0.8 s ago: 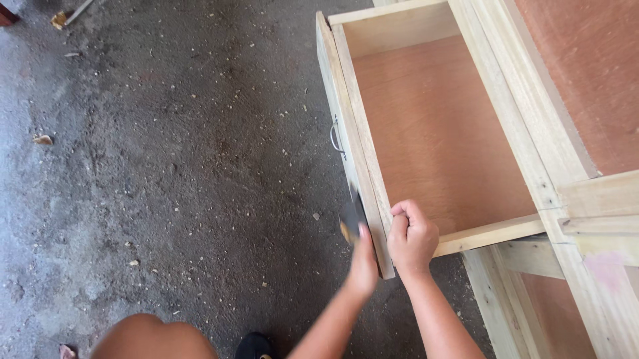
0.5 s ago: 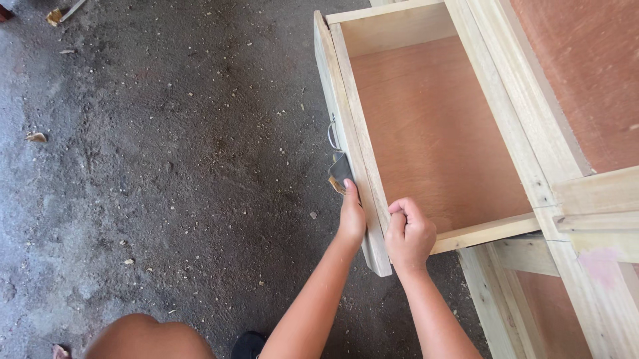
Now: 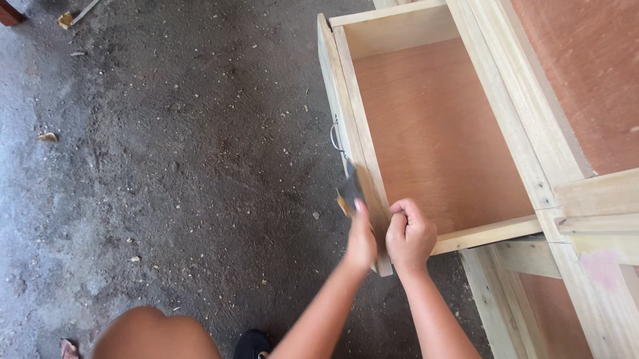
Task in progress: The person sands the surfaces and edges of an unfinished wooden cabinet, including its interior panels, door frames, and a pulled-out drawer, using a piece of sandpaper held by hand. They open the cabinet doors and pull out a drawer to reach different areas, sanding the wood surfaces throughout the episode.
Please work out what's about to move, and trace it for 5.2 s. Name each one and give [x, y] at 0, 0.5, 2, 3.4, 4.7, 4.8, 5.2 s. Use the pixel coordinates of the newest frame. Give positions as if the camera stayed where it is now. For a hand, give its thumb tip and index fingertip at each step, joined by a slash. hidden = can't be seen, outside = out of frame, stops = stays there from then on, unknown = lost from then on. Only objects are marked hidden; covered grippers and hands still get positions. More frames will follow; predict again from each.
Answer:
dark folded sandpaper: [349, 191] [350, 200] [353, 214] [367, 160] [322, 20] [330, 38] [353, 75]
left hand: [356, 212]/[376, 207] [355, 210]/[373, 204] [364, 218]/[370, 205] [389, 191]/[389, 160] [356, 34]/[352, 1] [359, 61]/[360, 29] [357, 77]/[360, 105]
right hand: [402, 212]/[394, 211] [403, 211]/[394, 210] [402, 211]/[393, 209] [425, 198]/[429, 202] [372, 101]/[374, 96] [380, 101]/[382, 91] [409, 91]/[401, 99]

